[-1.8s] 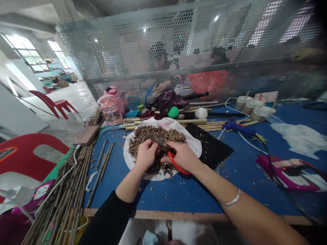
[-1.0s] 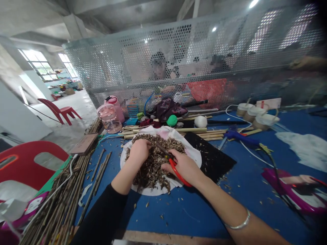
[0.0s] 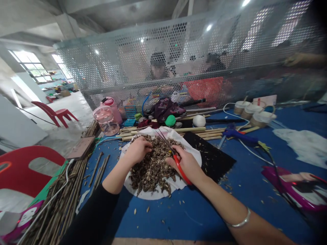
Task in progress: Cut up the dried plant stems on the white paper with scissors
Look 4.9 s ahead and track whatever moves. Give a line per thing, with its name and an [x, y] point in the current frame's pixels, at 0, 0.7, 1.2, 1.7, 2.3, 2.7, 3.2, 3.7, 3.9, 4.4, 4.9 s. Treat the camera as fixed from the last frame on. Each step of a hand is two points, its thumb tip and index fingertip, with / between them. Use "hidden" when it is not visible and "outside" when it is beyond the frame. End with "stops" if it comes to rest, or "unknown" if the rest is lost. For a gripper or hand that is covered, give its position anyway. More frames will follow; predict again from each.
left hand: [151, 151]/[153, 147] [146, 155]/[147, 156] [153, 158]/[152, 143] [149, 151]/[153, 146] [152, 151]/[151, 150] [149, 142]/[152, 142] [156, 147]/[158, 146] [151, 149]/[149, 148] [155, 159]/[151, 159] [149, 151]/[151, 152] [145, 150]/[147, 147]

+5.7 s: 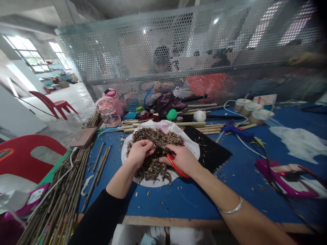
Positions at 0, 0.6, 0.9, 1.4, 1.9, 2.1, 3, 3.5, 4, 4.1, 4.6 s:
left hand: [156, 143]/[153, 146] [150, 157]/[149, 145] [148, 141]/[147, 139] [153, 146]/[147, 141] [153, 145]/[145, 144] [153, 145]/[144, 144] [155, 143]/[148, 141] [152, 142]/[152, 145] [152, 144]/[155, 147] [152, 144]/[154, 148] [148, 143]/[151, 143]
right hand: [162, 158]/[164, 152] [165, 156]/[169, 147] [165, 159]/[169, 146] [161, 163]/[164, 148] [160, 160]/[165, 158] [160, 159]/[165, 158] [158, 156]/[163, 157] [157, 159]/[162, 156] [156, 159]/[161, 152] stops

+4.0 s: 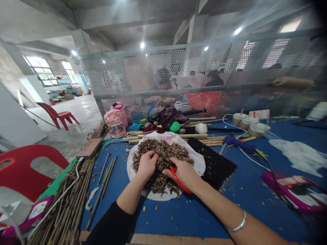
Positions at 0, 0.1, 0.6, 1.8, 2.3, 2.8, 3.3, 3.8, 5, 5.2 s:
red-handled scissors: [172, 169] [172, 170] [173, 168] [182, 161] [180, 163] [176, 166] [172, 166] [184, 156] [174, 167] [174, 168]
left hand: [159, 155]/[161, 158] [159, 155]/[160, 159] [154, 154]/[157, 155] [156, 155]/[156, 152] [156, 156]/[157, 154] [153, 151]/[156, 151] [156, 153]/[160, 152] [157, 154]/[161, 152] [164, 154]/[161, 158] [163, 156]/[159, 160]
right hand: [163, 171]/[167, 163] [164, 170]/[167, 165] [166, 168]/[169, 164] [174, 160]/[178, 168] [172, 163]/[177, 169] [168, 169]/[170, 161] [165, 171]/[168, 159] [176, 156]/[178, 149] [167, 170]/[169, 161] [167, 171]/[171, 166]

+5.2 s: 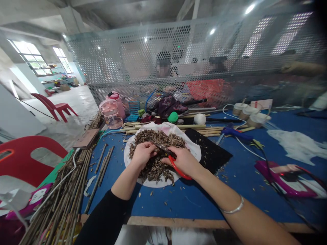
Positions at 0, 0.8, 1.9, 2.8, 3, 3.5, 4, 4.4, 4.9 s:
red-handled scissors: [170, 157] [169, 157] [170, 156] [181, 148] [180, 147] [174, 153] [172, 155] stops
left hand: [159, 145]/[155, 149] [159, 146]/[156, 150] [158, 147]/[159, 151] [163, 147]/[166, 145] [164, 145]/[165, 145] [151, 142]/[152, 142] [155, 142]/[156, 145] [157, 146]/[159, 145] [157, 146]/[158, 149]
right hand: [163, 160]/[167, 155] [161, 160]/[165, 157] [162, 160]/[167, 158] [171, 149]/[172, 142] [171, 150]/[172, 142] [165, 154]/[168, 147] [164, 160]/[165, 146] [162, 163]/[164, 146] [163, 161]/[163, 152]

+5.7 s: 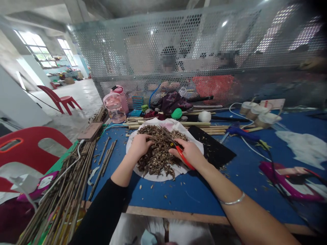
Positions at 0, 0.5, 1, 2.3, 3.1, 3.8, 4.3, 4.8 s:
red-handled scissors: [177, 148] [179, 148] [178, 147] [175, 150] [172, 150] [171, 151] [171, 151] [174, 149]
left hand: [154, 141]/[154, 138] [150, 139]/[150, 135] [157, 146]/[160, 145] [157, 140]/[158, 139] [161, 142]/[155, 134] [161, 141]/[153, 135] [153, 139]/[153, 138] [141, 150]/[140, 148]
right hand: [170, 150]/[172, 142] [170, 148]/[173, 141] [170, 149]/[173, 142] [167, 151]/[169, 144] [163, 159]/[166, 142] [164, 159]/[166, 146] [164, 155]/[167, 144] [165, 152]/[170, 142]

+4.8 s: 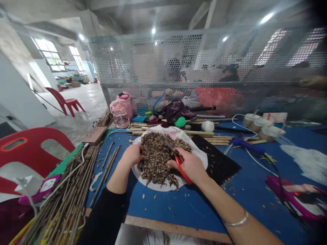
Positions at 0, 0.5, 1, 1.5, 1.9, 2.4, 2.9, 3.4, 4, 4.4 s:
left hand: [144, 157]/[143, 154] [157, 149]/[159, 142] [155, 148]/[162, 145] [150, 156]/[152, 153] [150, 151]/[151, 148] [154, 158]/[158, 151] [162, 157]/[162, 144] [153, 149]/[157, 147] [164, 157]/[168, 153] [163, 148]/[165, 149]
right hand: [169, 160]/[173, 150] [170, 159]/[173, 150] [170, 156]/[175, 149] stops

